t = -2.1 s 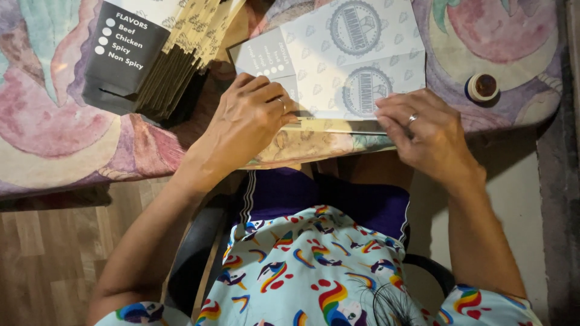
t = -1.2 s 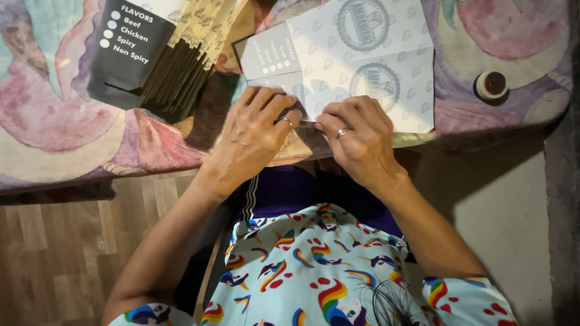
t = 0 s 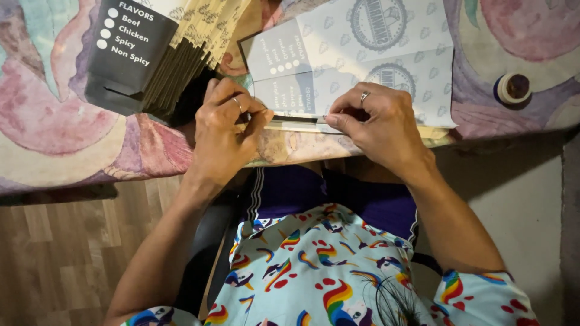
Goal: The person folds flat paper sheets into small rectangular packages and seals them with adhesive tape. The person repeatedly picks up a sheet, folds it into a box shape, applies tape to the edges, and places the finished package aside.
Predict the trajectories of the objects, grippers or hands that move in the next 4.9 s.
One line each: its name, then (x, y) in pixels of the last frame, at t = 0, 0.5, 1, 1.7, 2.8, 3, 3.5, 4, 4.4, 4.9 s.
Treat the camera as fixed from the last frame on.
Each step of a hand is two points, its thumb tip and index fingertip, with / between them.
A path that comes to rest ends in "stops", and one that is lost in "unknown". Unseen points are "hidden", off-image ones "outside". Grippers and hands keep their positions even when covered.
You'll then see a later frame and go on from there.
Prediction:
left hand: (270, 106)/(260, 114) (266, 107)/(259, 114) (269, 107)/(259, 112) (284, 145)/(293, 117) (319, 176)/(326, 117) (315, 186)/(339, 113) (314, 172)/(365, 119) (318, 170)/(374, 120) (316, 166)/(374, 118) (292, 126)/(356, 112)
right hand: (328, 117)/(329, 113) (332, 116)/(330, 110) (334, 116)/(330, 111) (333, 117)/(330, 111) (360, 126)/(362, 113) (359, 123)/(364, 118) (389, 122)/(395, 118) (389, 124)/(396, 121) (412, 120)/(419, 119) (426, 119)/(445, 111)

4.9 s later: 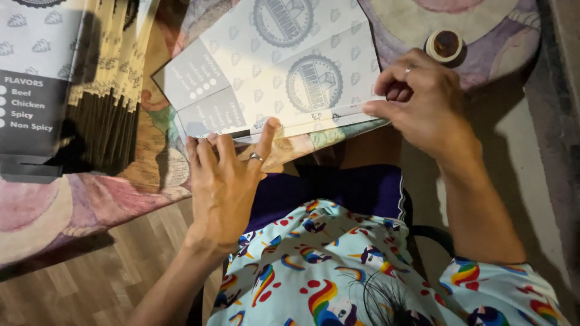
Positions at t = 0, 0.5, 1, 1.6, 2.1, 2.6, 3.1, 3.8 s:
printed shawarma wrapper sheet: (275, 71) (271, 75) (270, 77) (272, 75) (271, 73) (267, 74) (259, 73) (260, 69)
small round cream roll with dark center: (444, 46) (444, 48) (365, 112) (388, 104) (374, 112) (366, 110) (242, 138) (224, 132)
left hand: (227, 148)/(273, 123) (226, 152)/(276, 122) (232, 151)/(272, 123) (235, 154)/(273, 121) (244, 159)/(271, 121) (237, 153)/(267, 122) (260, 161)/(231, 131) (272, 166)/(227, 118)
right hand: (363, 105)/(377, 93) (422, 56)/(438, 48) (352, 126)/(356, 128) (366, 121)/(373, 113) (363, 121)/(368, 116) (357, 125)/(361, 120) (235, 150)/(226, 130) (247, 145)/(240, 113)

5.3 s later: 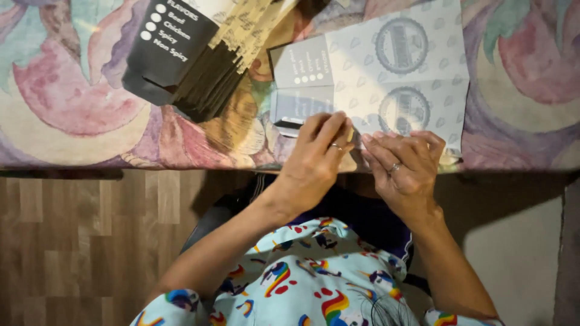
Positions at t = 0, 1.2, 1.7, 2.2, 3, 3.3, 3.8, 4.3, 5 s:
printed shawarma wrapper sheet: (376, 86) (380, 89) (378, 100) (392, 50) (376, 85) (377, 86) (368, 96) (378, 105) (375, 103)
small round cream roll with dark center: (345, 134) hidden (244, 116) stops
left hand: (352, 143)/(349, 124) (287, 117)/(292, 122) (338, 156)/(340, 141) (340, 159)/(333, 141) (354, 151)/(340, 116) (351, 150)/(341, 117) (354, 151)/(337, 119) (347, 146)/(335, 126) (310, 101)/(313, 100)
right hand: (363, 146)/(365, 138) (365, 138)/(371, 136) (379, 123)/(380, 132) (384, 113)/(385, 124) (393, 22)/(391, 17) (384, 16)/(390, 15) (370, 99)/(379, 93) (356, 125)/(359, 125) (362, 127)/(364, 130)

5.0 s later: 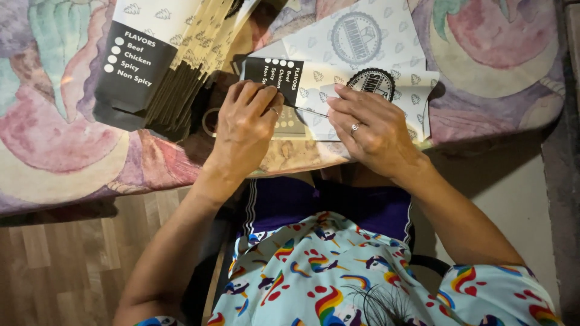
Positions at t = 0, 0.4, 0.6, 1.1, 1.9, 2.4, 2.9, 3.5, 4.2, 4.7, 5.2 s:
small round cream roll with dark center: (214, 122) (214, 122) (214, 122) (214, 122) (214, 122) (214, 122) (214, 122) (214, 122) (214, 122) (263, 97) (308, 73)
left hand: (276, 99)/(279, 98) (277, 99)/(280, 103) (275, 99)/(275, 103) (276, 100)/(278, 107) (283, 116)/(304, 105) (292, 130)/(303, 105) (271, 111)/(286, 98) (304, 124)/(297, 120) (316, 168)/(327, 115) (314, 163)/(322, 134) (312, 147)/(331, 126)
right hand: (329, 115)/(331, 118) (377, 132)/(378, 135) (383, 133)/(384, 137) (382, 133)/(386, 134) (395, 134)/(373, 129) (393, 135)/(371, 130) (393, 132)/(371, 128) (394, 138)/(366, 127) (382, 136)/(370, 130) (204, 122)/(203, 122) (301, 87)/(298, 76)

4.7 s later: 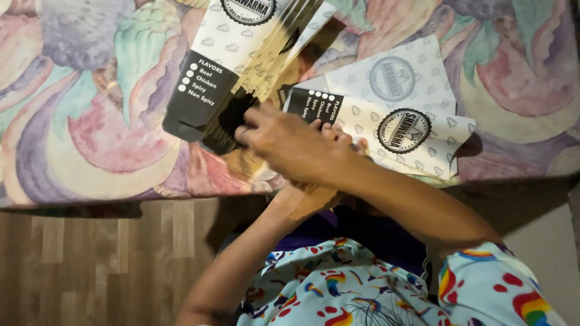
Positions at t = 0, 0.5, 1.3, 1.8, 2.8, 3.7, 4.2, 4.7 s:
printed shawarma wrapper sheet: (376, 125) (376, 120) (376, 124) (377, 127) (379, 133) (392, 124) (384, 123) (395, 119)
small round cream roll with dark center: (308, 121) (352, 104) (458, 114) (297, 95) (322, 104) hidden hidden hidden
left hand: (346, 185)/(357, 159) (346, 170)/(367, 152) (350, 190)/(366, 148) (345, 181)/(360, 160) (341, 170)/(365, 151) (341, 185)/(362, 152) (351, 183)/(366, 145) (348, 184)/(362, 145)
right hand: (254, 138)/(253, 137) (343, 115)/(341, 105) (449, 123)/(450, 118) (294, 107)/(283, 97) (314, 116)/(315, 107) (325, 105)/(321, 98) (387, 118)/(386, 103) (379, 113)/(379, 109)

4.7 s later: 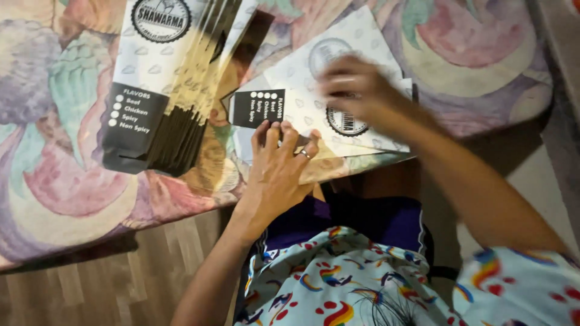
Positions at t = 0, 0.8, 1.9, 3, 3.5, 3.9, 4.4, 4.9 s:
printed shawarma wrapper sheet: (322, 113) (326, 120) (122, 56) (142, 79) stops
printed shawarma wrapper sheet: (310, 71) (310, 71) (310, 71) (321, 99) (321, 99) (325, 99) (327, 98) (326, 104)
small round cream roll with dark center: hidden (399, 142) (440, 59) stops
left hand: (313, 181)/(312, 140) (292, 143)/(311, 138) (72, 49)/(84, 62) (316, 156)/(306, 153) (311, 154)/(306, 148) (314, 159)/(307, 149) (311, 159)/(306, 148) (311, 162)/(306, 152)
right hand: (323, 103)/(323, 100) (388, 150)/(393, 143) (430, 64)/(439, 46) (364, 151)/(373, 140) (371, 147)/(371, 141) (372, 146)/(377, 143) (374, 149)/(376, 147) (371, 153)/(374, 150)

